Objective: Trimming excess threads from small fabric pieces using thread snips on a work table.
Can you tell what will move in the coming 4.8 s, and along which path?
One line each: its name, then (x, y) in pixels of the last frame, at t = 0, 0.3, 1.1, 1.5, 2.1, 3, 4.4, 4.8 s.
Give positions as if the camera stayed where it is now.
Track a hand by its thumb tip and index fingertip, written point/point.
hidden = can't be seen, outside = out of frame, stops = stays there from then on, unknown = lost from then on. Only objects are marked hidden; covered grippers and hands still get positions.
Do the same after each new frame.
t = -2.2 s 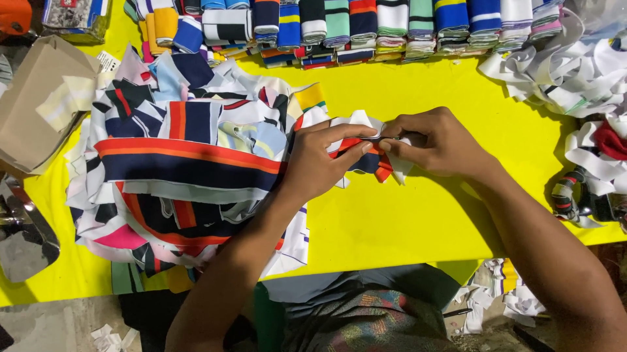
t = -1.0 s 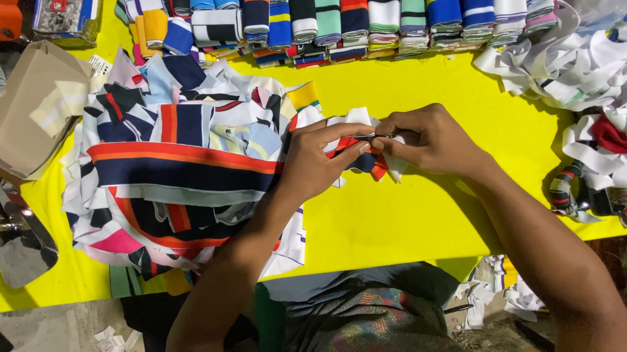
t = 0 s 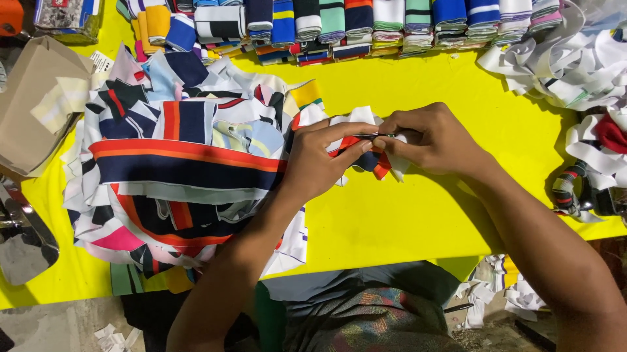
small dark metal thread snips: (383, 135) (384, 135) (382, 136) (381, 137) (382, 136) (383, 135) (415, 115) (409, 108)
left hand: (369, 143)/(376, 123) (369, 143)/(376, 123) (368, 143)/(378, 122) (369, 144)/(379, 122) (369, 144)/(380, 122) (369, 144)/(382, 119) (353, 144)/(344, 144) (345, 122)/(354, 97)
right hand: (380, 137)/(376, 138) (379, 137)/(377, 139) (377, 139)/(373, 139) (376, 140)/(371, 139) (374, 141)/(370, 139) (375, 140)/(373, 140) (396, 135)/(396, 135) (394, 125)/(394, 127)

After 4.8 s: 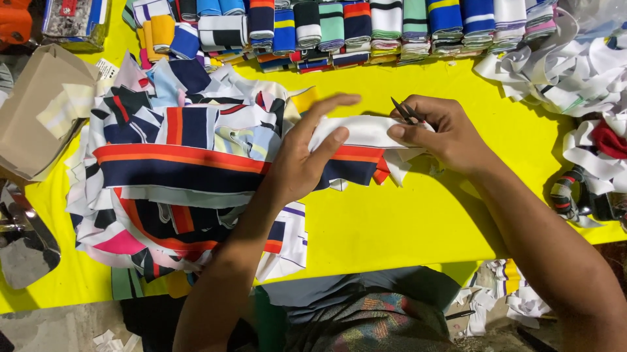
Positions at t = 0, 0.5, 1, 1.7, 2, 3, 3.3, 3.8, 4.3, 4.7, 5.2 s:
small dark metal thread snips: (408, 113) (405, 113) (403, 110) (409, 108) (389, 138) (384, 139) stops
left hand: (344, 127)/(353, 103) (352, 143)/(362, 134) (355, 144)/(369, 133) (354, 144)/(363, 134) (355, 145)/(361, 132) (356, 144)/(359, 127) (356, 139)/(358, 121) (358, 144)/(362, 129) (359, 144)/(362, 125) stops
right hand: (392, 130)/(392, 132) (392, 129)/(390, 132) (391, 126)/(387, 127) (400, 117)/(389, 101) (385, 144)/(369, 136) (385, 143)/(369, 134) (385, 142)/(371, 137) (385, 137)/(379, 138) (382, 137)/(376, 138) (382, 136)/(367, 129) (379, 138)/(365, 128)

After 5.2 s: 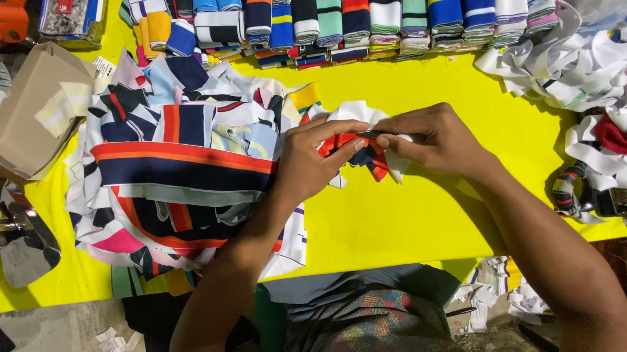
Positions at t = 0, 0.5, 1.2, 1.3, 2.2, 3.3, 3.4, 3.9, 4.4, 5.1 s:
left hand: (362, 143)/(365, 121) (364, 142)/(365, 120) (365, 141)/(366, 119) (364, 141)/(365, 119) (366, 143)/(369, 123) (361, 144)/(366, 126) (361, 143)/(366, 126) (364, 148)/(371, 129) (353, 141)/(364, 121) (357, 142)/(359, 132)

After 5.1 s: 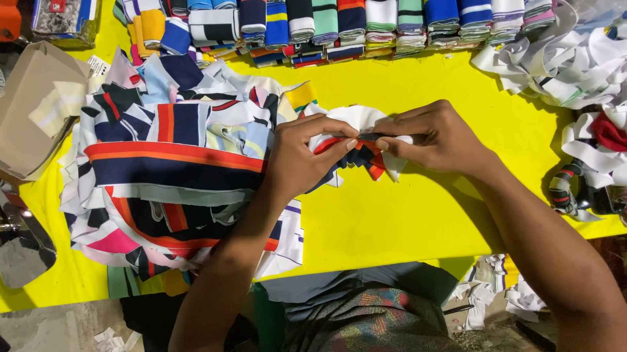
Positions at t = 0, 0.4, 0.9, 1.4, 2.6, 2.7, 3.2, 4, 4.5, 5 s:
left hand: (353, 140)/(355, 130) (355, 145)/(357, 130) (355, 144)/(356, 130) (356, 145)/(359, 132) (357, 147)/(362, 132) (358, 146)/(363, 132) (360, 148)/(367, 134) (360, 149)/(365, 134) (360, 150)/(366, 131) (346, 140)/(354, 110)

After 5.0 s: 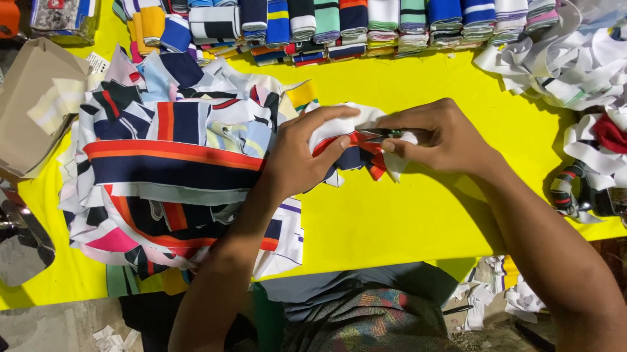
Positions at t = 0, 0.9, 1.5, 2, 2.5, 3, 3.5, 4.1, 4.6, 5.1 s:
small dark metal thread snips: (384, 134) (404, 119) (398, 122) (397, 112) (397, 112) (397, 110) (400, 99) (389, 132) stops
left hand: (346, 139)/(354, 109) (337, 123)/(314, 139) (349, 132)/(341, 128) (333, 137)/(360, 144) (347, 143)/(363, 147) (356, 146)/(370, 144) (357, 143)/(360, 132) (355, 139)/(354, 121) (356, 140)/(358, 119) (360, 143)/(363, 121)
right hand: (384, 141)/(369, 124) (385, 141)/(381, 130) (383, 142)/(378, 134) (382, 131)/(381, 127) (383, 131)/(383, 128) (384, 128)/(385, 127) (400, 104)/(382, 90) (391, 137)/(369, 127) (385, 136)/(373, 132) (380, 136)/(366, 128)

